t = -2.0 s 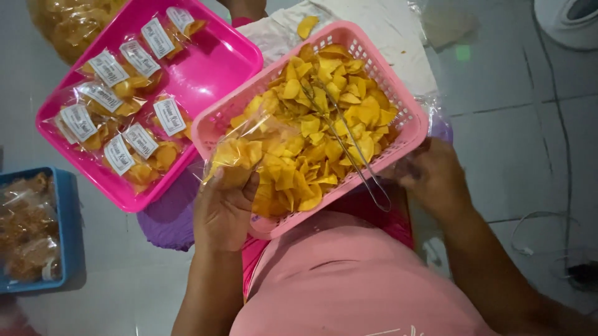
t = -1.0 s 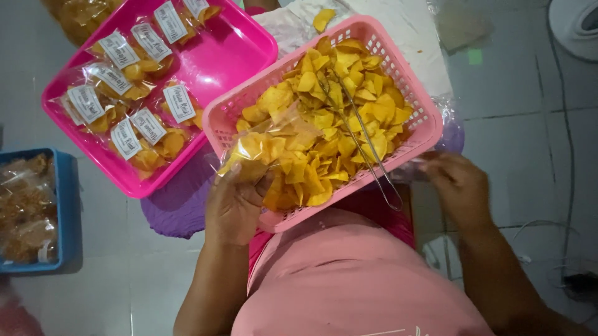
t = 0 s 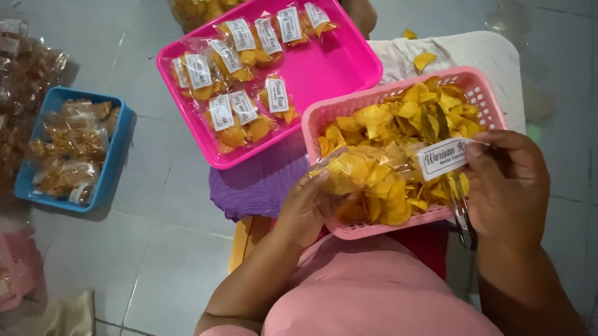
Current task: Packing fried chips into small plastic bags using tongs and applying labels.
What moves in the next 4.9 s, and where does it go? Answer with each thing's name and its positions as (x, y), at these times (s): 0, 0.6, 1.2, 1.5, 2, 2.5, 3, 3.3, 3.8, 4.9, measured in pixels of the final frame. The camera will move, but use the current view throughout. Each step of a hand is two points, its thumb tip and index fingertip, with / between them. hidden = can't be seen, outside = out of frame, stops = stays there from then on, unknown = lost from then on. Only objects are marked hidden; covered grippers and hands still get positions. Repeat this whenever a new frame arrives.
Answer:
small clear bag filled with chips: (360, 168) (363, 178) (360, 182) (360, 184) (361, 191) (359, 187) (385, 188) (392, 191) (386, 192) (385, 200)
white printed label: (448, 157) (438, 171) (431, 188) (445, 175) (409, 191) (405, 197) (424, 194) (424, 194) (398, 189) (386, 203)
left hand: (328, 171)/(342, 151) (332, 176)/(343, 163) (323, 183)/(334, 167) (322, 182)/(332, 170) (339, 192)/(346, 170) (349, 195)/(344, 166) (378, 192)/(368, 162) (384, 198)/(376, 165) (350, 188)/(361, 164) (350, 191)/(348, 152)
right hand: (474, 151)/(482, 143) (462, 162)/(472, 154) (446, 186)/(447, 173) (456, 183)/(463, 170) (425, 192)/(423, 178) (408, 198)/(413, 190) (455, 193)/(418, 189) (426, 200)/(423, 200) (419, 191)/(431, 192) (428, 203)/(424, 192)

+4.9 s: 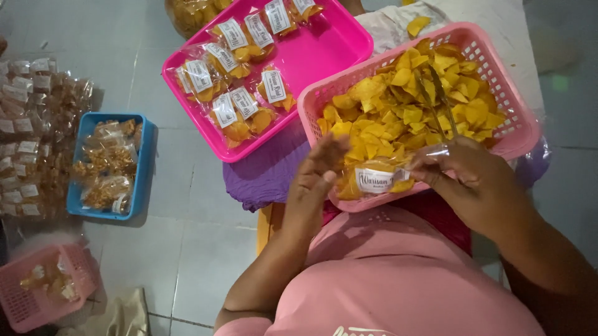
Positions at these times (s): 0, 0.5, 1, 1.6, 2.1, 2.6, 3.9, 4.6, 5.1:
small clear bag filled with chips: (378, 177) (384, 196) (387, 185) (385, 190) (380, 190) (387, 199) (390, 192) (388, 206) (383, 200)
white printed label: (379, 180) (388, 191) (387, 191) (386, 196) (379, 194) (392, 207) (396, 204) (389, 211) (383, 200)
left hand: (338, 172)/(334, 135) (381, 202)/(385, 164) (382, 201)/(383, 166) (382, 205)/(380, 164) (366, 197)/(367, 161) (373, 203)/(382, 172) (388, 203)/(384, 184) (381, 193)/(384, 186) (362, 180)/(369, 176)
right hand: (421, 175)/(416, 165) (404, 186)/(409, 175) (409, 192)/(406, 170) (411, 192)/(403, 179) (445, 172)/(449, 147) (423, 193)/(423, 186) (415, 185)/(387, 180) (415, 201)/(403, 189) (409, 187)/(423, 164)

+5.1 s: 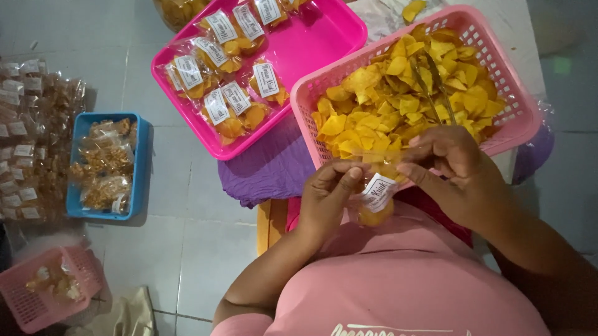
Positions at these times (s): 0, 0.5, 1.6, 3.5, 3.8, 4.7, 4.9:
small clear bag filled with chips: (377, 191) (372, 182) (377, 192) outside stops
white printed label: (377, 191) (375, 188) (375, 179) outside stops
left hand: (358, 171)/(365, 167) (354, 179)/(351, 164) (359, 173)/(357, 159) outside (426, 152)/(442, 112) (475, 219)/(474, 180) (479, 218)/(477, 181)
right hand: (406, 177)/(419, 153) (398, 181)/(387, 160) (394, 153)/(393, 145) (569, 135)/(564, 128) (551, 150)/(535, 133) (499, 145)/(513, 134) (515, 143)/(512, 137)

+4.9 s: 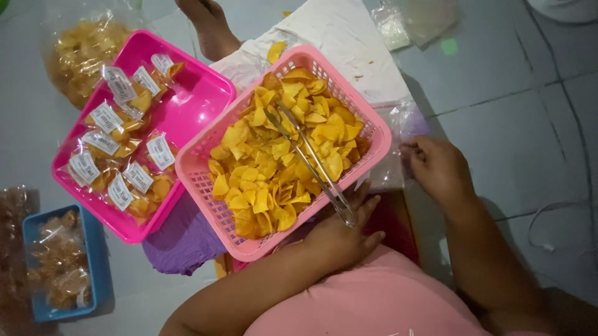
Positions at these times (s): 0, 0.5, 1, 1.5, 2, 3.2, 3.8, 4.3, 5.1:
clear plastic bag: (394, 149) (508, 92) (382, 177) (301, 187) (199, 195) (232, 201) (216, 210) (222, 218) (263, 229)
clear plastic bag: hidden hidden hidden (456, 160) (402, 137) hidden hidden hidden (339, 157)
left hand: (387, 239)/(383, 200) (384, 260)/(401, 230) (320, 230)/(316, 171) (307, 195)/(306, 178) (213, 211)/(222, 209) (218, 195)/(224, 191) (208, 203)/(211, 198) (202, 198)/(213, 200) (255, 219)/(245, 231)
right hand: (406, 154)/(405, 148) (517, 124)/(510, 122) (409, 187)/(396, 175) (472, 149)/(464, 129) (412, 150)/(410, 132) unknown

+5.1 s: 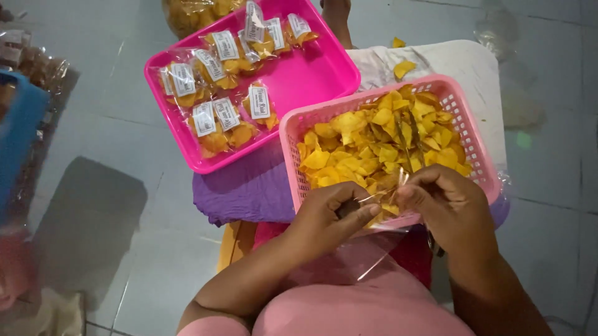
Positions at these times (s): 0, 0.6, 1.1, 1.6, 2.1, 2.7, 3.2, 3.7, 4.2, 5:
clear plastic bag: (374, 219) (371, 202) (375, 213) (370, 208) (377, 200) (370, 208) (368, 204) (369, 207) (366, 175) (350, 193)
left hand: (376, 207)/(356, 212) (367, 199)/(350, 204) (369, 217)/(359, 206) (365, 205)/(368, 196) (362, 198)/(363, 196) (358, 198)/(357, 195) (353, 193)/(344, 199) (348, 198)/(343, 202) (338, 194)/(335, 147) (317, 155)/(334, 148)
right hand: (400, 193)/(405, 193) (393, 206)/(395, 181) (392, 222)/(395, 213) (391, 220)/(394, 208) (412, 201)/(414, 190) (390, 221)/(388, 213) (390, 223)/(394, 213) (415, 218)/(391, 217) (397, 206)/(389, 174) (383, 219)/(364, 192)

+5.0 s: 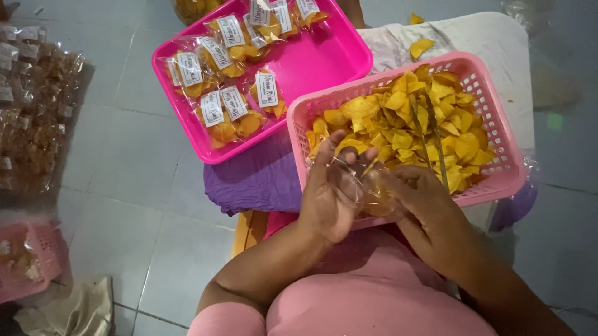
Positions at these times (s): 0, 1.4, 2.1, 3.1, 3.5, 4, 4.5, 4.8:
metal tongs: (432, 157) (553, 169) (493, 137) (475, 169) (420, 155) (391, 147) (456, 160) (486, 179)
clear plastic bag: (360, 182) (312, 164) (311, 159) (323, 138) (321, 139) (344, 147) (346, 154) (346, 157)
left hand: (323, 143)/(342, 135) (263, 131)/(276, 122) (260, 128)/(274, 119) (272, 108)/(290, 98) (283, 114)/(300, 103) (296, 115)/(307, 111) (298, 118)/(313, 116) (291, 123)/(310, 113)
right hand: (395, 209)/(374, 181) (551, 197)/(548, 168) (510, 148)/(492, 128) (490, 178)/(481, 159) (438, 165)/(428, 150) (434, 192)/(402, 136) (511, 192)/(492, 152) (514, 203)/(505, 170)

